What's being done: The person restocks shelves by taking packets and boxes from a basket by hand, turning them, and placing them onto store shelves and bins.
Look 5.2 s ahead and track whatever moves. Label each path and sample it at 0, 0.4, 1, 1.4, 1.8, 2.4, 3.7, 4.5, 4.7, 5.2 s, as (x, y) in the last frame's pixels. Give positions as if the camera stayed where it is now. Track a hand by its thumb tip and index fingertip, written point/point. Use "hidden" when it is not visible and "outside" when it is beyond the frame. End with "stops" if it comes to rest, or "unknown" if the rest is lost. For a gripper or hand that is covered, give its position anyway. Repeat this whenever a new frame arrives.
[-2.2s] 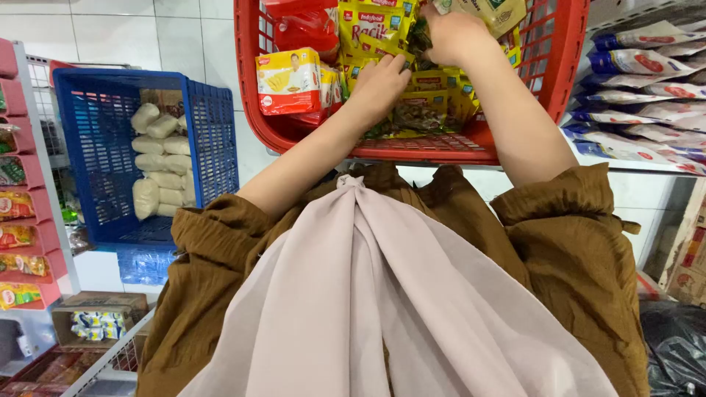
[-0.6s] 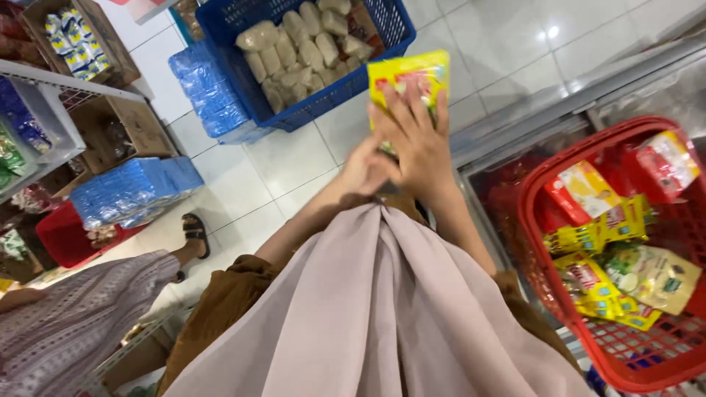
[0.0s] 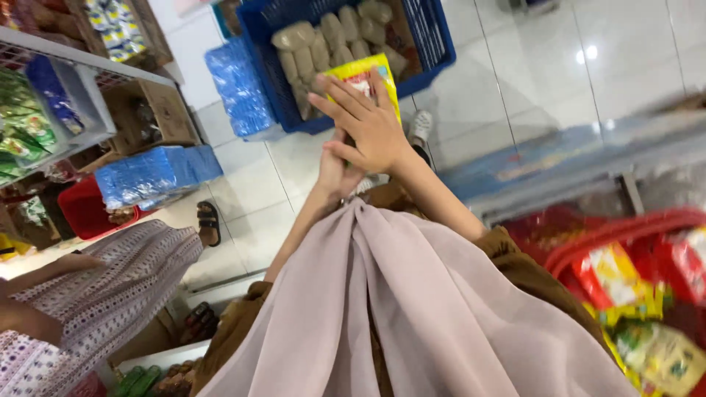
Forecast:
yellow Racik seasoning packet: (362, 94) (411, 11) outside outside outside outside outside outside stops
left hand: (335, 124)/(359, 111) (400, 4)/outside outside outside outside outside outside outside outside outside
right hand: (324, 149)/(314, 97) outside outside outside outside outside outside outside outside outside

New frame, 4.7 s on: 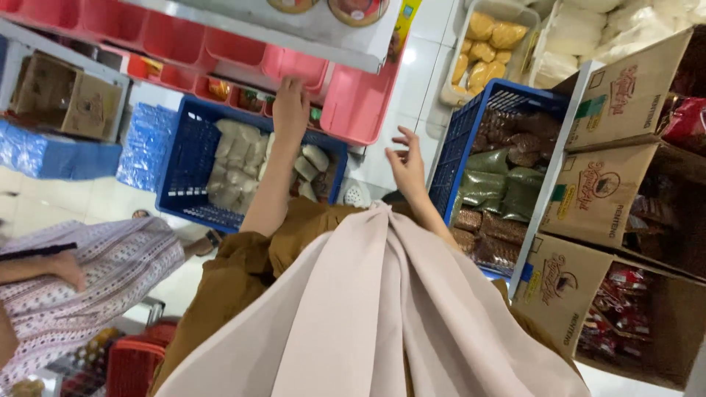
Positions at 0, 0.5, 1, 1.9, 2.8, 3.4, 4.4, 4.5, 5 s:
pink plastic bin: (113, 22) (113, 22) (113, 22) (113, 22) (113, 22) hidden (89, 21) (80, 18) (103, 28)
left hand: (305, 89)/(304, 78) (303, 130)/(302, 118) (318, 215)/(316, 198) (154, 115)/(149, 89) (138, 93)/(131, 75) (50, 111)/(25, 86) outside outside outside
right hand: (387, 151)/(400, 129) (364, 165)/(373, 131) (373, 237)/(378, 219) (193, 120)/(173, 92) (201, 99)/(189, 84) (83, 114)/(55, 97) (30, 57)/(3, 30) (1, 54)/outside outside

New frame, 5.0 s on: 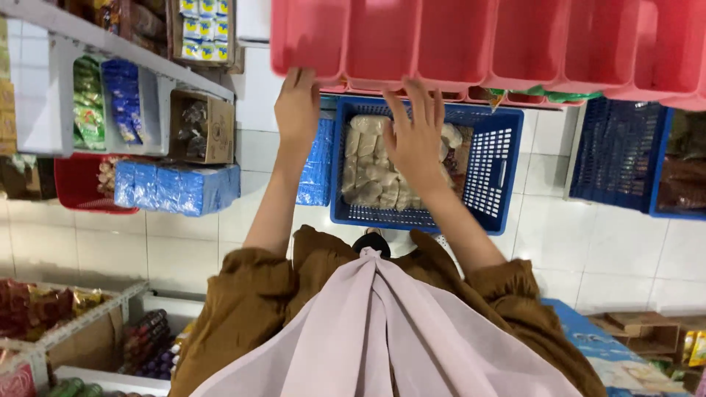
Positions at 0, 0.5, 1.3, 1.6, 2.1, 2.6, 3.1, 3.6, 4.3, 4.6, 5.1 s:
pink plastic bin: (309, 35) (320, 22) stops
left hand: (314, 84)/(313, 75) (362, 138)/(364, 110) outside outside outside outside outside outside outside outside/(20, 369) outside
right hand: (391, 120)/(389, 90) (463, 229)/(483, 210) outside outside outside outside outside outside outside (32, 391)/outside outside

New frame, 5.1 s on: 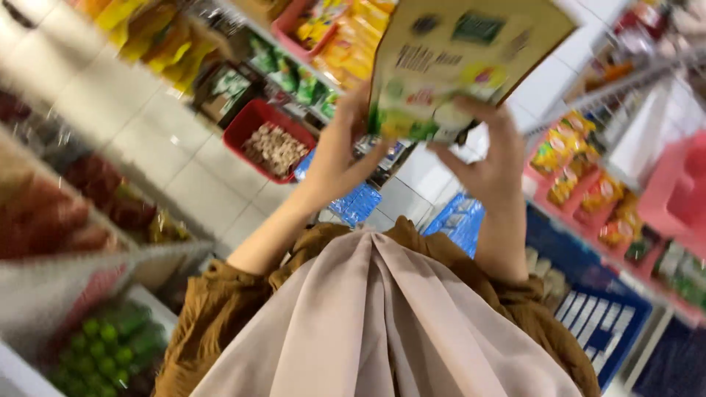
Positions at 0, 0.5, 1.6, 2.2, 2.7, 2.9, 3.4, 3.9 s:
pale yellow mushroom stock pouch: (452, 61) outside hidden hidden hidden hidden hidden hidden
left hand: (390, 140)/(376, 80) outside outside outside outside outside outside outside
right hand: (431, 142)/(464, 100) outside outside outside outside outside outside outside

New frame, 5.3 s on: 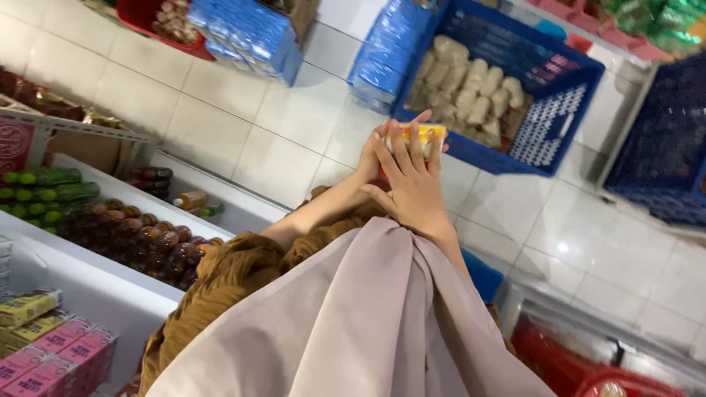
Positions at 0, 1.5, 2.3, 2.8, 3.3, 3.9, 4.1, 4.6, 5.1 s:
red and yellow box: (414, 143) outside outside outside stops
left hand: (383, 121)/(428, 115) outside outside outside outside (379, 167)/(397, 176) (391, 200)/(404, 209) (511, 292)/(520, 301) outside
right hand: (365, 186)/(386, 132) outside outside outside outside (366, 222)/(377, 231) (373, 244)/(382, 253) (490, 339)/(500, 345) outside

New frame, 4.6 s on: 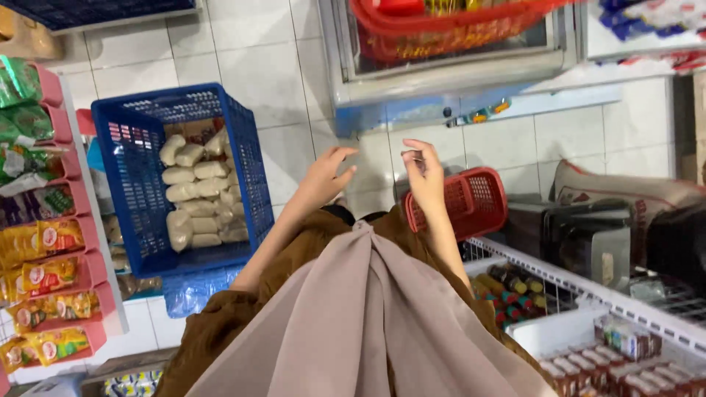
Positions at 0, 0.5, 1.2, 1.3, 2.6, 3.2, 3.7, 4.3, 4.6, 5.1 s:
left hand: (353, 170)/(355, 152) (402, 2)/outside outside outside outside outside outside outside outside outside
right hand: (407, 157)/(408, 143) outside outside outside outside outside outside outside outside outside

